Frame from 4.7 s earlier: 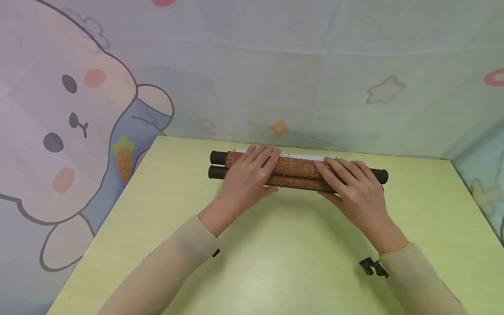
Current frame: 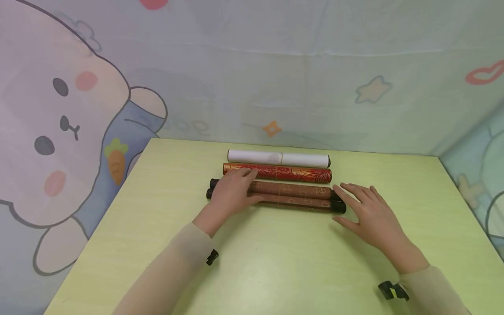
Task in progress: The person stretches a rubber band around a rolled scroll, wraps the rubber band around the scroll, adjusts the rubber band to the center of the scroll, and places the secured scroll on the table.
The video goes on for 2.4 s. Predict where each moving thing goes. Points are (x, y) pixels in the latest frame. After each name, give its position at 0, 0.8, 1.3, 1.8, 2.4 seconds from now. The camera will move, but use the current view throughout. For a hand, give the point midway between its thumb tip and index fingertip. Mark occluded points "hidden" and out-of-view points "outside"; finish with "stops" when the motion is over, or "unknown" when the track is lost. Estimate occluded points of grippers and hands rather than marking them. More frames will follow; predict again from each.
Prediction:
left hand: (257, 184) (200, 190) (199, 195) unknown
right hand: (326, 200) (346, 203) (350, 212) unknown

